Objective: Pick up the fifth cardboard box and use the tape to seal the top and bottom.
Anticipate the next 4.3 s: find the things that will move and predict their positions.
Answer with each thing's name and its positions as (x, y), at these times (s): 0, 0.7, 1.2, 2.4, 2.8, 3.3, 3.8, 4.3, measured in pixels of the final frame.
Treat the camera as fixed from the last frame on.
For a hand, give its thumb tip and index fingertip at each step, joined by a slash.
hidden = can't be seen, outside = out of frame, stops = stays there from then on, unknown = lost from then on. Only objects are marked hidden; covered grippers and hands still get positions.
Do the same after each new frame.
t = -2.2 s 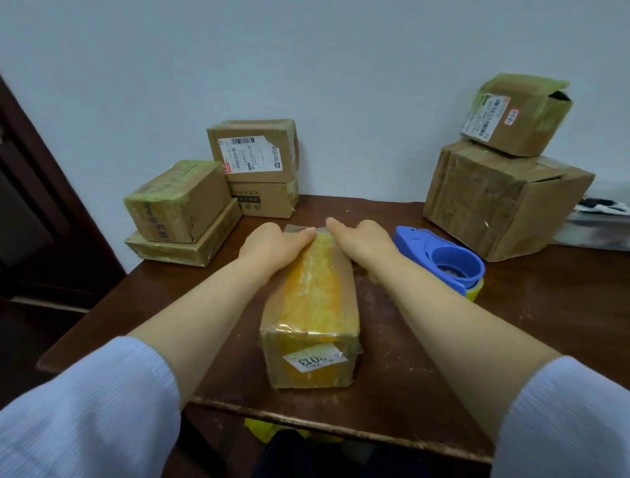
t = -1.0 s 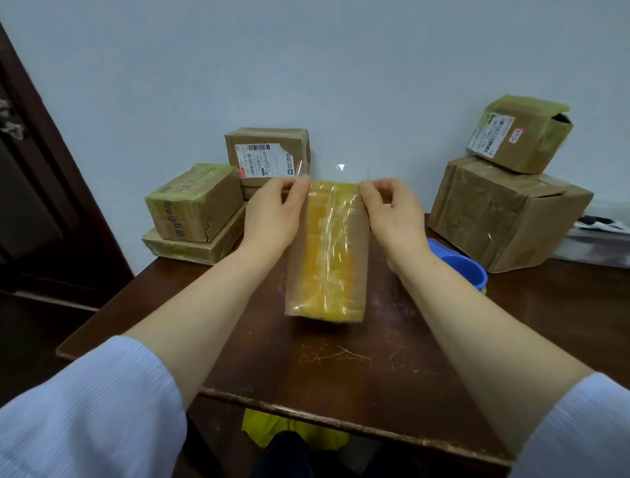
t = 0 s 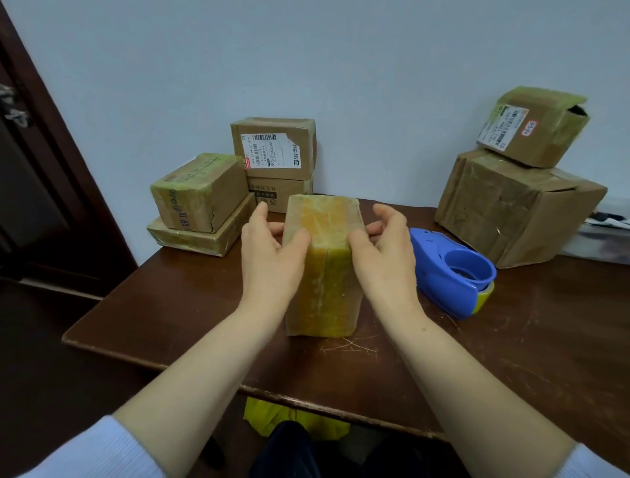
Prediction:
long cardboard box with yellow tape: (324, 264) (323, 266) (326, 265) (327, 264) (326, 264) (327, 245) (312, 270) (307, 276)
left hand: (312, 224)/(285, 208) (323, 223)/(286, 202) (315, 226)/(287, 201) (305, 258)/(322, 236) (305, 260)/(319, 239) (283, 198)/(285, 189) (264, 230)/(242, 204) (354, 258)/(338, 227)
right hand: (352, 227)/(369, 203) (329, 225)/(329, 224) (338, 233)/(333, 221) (357, 264)/(342, 237) (355, 260)/(346, 241) (361, 249)/(361, 231) (362, 233)/(375, 228) (428, 266)/(453, 261)

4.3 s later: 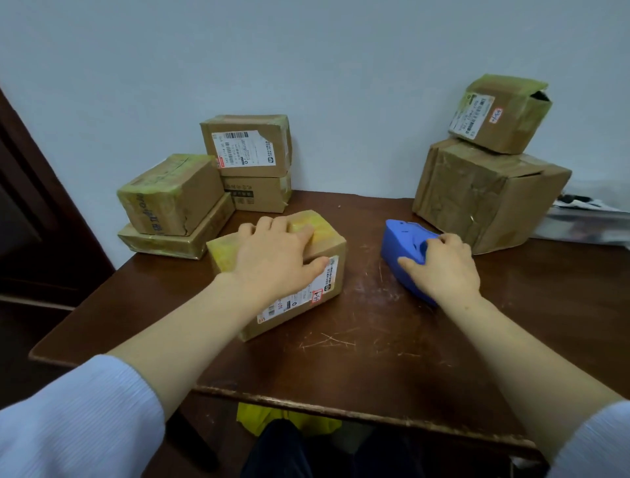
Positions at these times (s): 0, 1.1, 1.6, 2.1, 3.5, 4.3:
blue tape dispenser with tape roll: (415, 256) (425, 242) (404, 228) (404, 243) (392, 236) (397, 251)
left hand: (327, 253)/(311, 222) (345, 180)/(353, 225) (316, 201)/(324, 199) (302, 179)/(297, 188) (313, 210)/(287, 216) (341, 247)/(311, 214)
right hand: (403, 256)/(428, 250) (450, 228)/(436, 232) (404, 213)/(398, 227) (395, 236)/(395, 253) (393, 237)/(387, 254) (391, 234)/(385, 246)

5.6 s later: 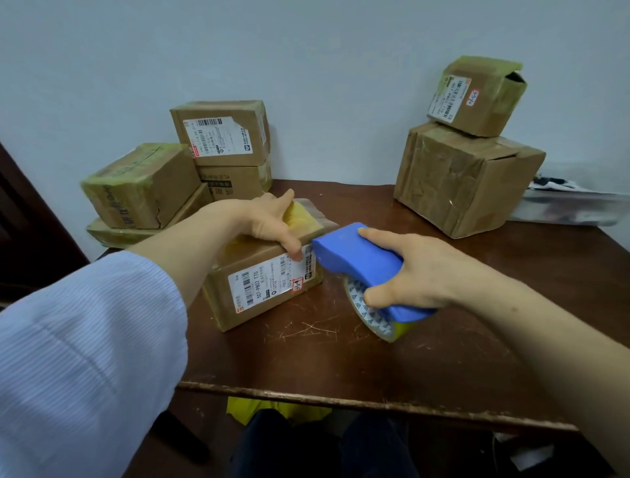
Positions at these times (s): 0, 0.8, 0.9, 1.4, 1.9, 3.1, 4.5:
long cardboard box with yellow tape: (264, 264) (264, 264) (263, 264) (263, 267) (264, 265) (285, 290) (291, 246)
blue tape dispenser with tape roll: (372, 276) (389, 314) (374, 302) (350, 265) (393, 236) (381, 240) (381, 240)
left hand: (305, 258)/(293, 188) (311, 254)/(293, 189) (325, 249)/(294, 192) (317, 235)/(291, 193) (324, 238)/(292, 192) (260, 208)/(256, 232) (269, 231)/(263, 208)
right hand: (360, 294)/(354, 221) (356, 319)/(350, 244) (338, 310)/(335, 245) (330, 274)/(341, 267) (374, 258)/(375, 219) (314, 203)/(322, 228) (315, 236)/(330, 206)

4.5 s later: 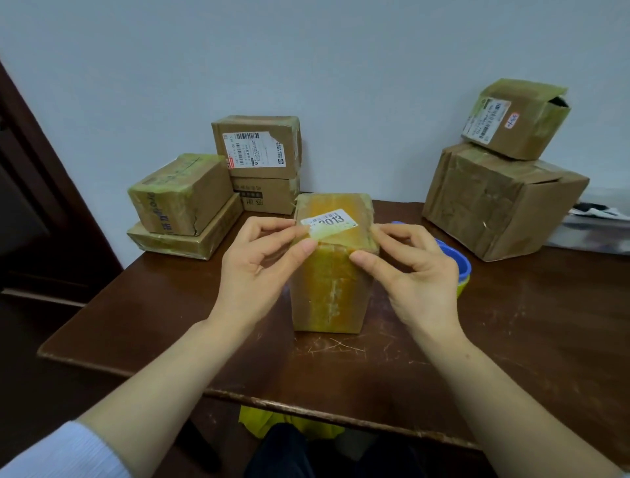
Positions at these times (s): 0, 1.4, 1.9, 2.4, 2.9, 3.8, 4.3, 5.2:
left hand: (310, 247)/(303, 224) (316, 230)/(314, 221) (318, 223)/(327, 219) (316, 223)/(319, 240) (320, 211)/(311, 240) (308, 218)/(317, 235) (325, 252)/(333, 221) (307, 264)/(316, 241)
right hand: (355, 254)/(369, 224) (345, 228)/(359, 229) (342, 225)/(363, 194) (338, 219)/(350, 195) (352, 218)/(347, 237) (353, 232)/(343, 220) (344, 250)/(334, 232) (360, 259)/(356, 241)

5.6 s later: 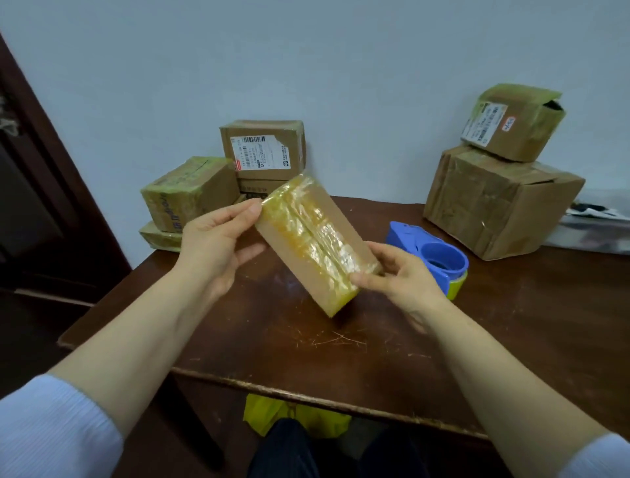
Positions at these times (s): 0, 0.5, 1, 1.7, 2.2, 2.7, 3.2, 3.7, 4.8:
long cardboard box with yellow tape: (318, 244) (299, 265) (300, 269) (292, 275) (311, 233) (307, 238) (302, 243) (300, 244) (330, 224)
left hand: (258, 207)/(261, 203) (245, 243)/(226, 233) (321, 267)/(315, 219) (349, 252)/(332, 209) (342, 247)/(317, 172) (301, 205)/(274, 184) (284, 193)/(285, 195) (300, 228)/(303, 203) (321, 225)/(300, 188)
right hand: (348, 279)/(356, 242) (322, 259)/(336, 224) (355, 255)/(356, 229) (369, 239)/(367, 224) (336, 235)/(342, 210) (316, 243)/(320, 225) (296, 230)/(297, 219) (304, 235)/(308, 213) (342, 213)/(343, 212)

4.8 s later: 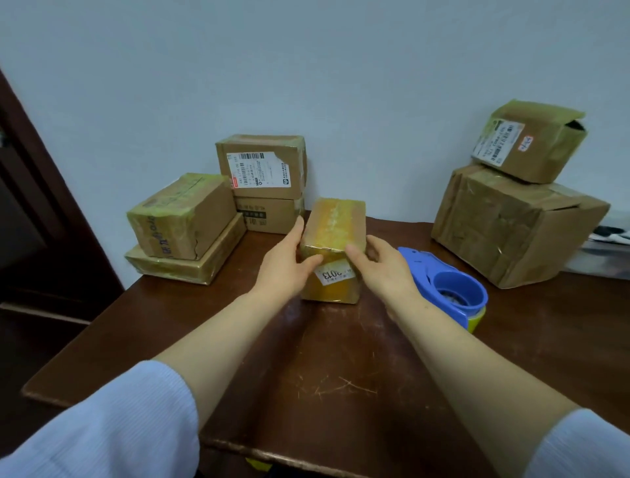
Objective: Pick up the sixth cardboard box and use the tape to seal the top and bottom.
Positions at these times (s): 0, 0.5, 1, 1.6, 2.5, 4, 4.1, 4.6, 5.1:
long cardboard box with yellow tape: (334, 249) (339, 216) (337, 208) stops
blue tape dispenser with tape roll: (447, 288) (447, 288) (447, 288) (447, 288) (447, 288) (444, 271) (439, 269) (390, 279) (416, 280)
small cardboard box with green-taped flaps: (528, 141) (528, 141) (528, 137) (529, 119) (320, 328) (317, 343) stops
left hand: (325, 254)/(302, 212) (342, 226)/(333, 178) (493, 159)/(491, 116) (502, 131)/(499, 97) (321, 330)/(303, 277) (355, 234)/(374, 277) (354, 245)/(356, 263) (293, 256)/(289, 273) (243, 270)/(242, 281)
right hand: (349, 242)/(348, 239) (353, 220)/(360, 195) (535, 135)/(577, 96) (514, 129)/(566, 95) (358, 322)/(367, 269) (443, 227)/(438, 252) (436, 229)/(428, 252) (362, 238)/(400, 265) (377, 250)/(417, 269)

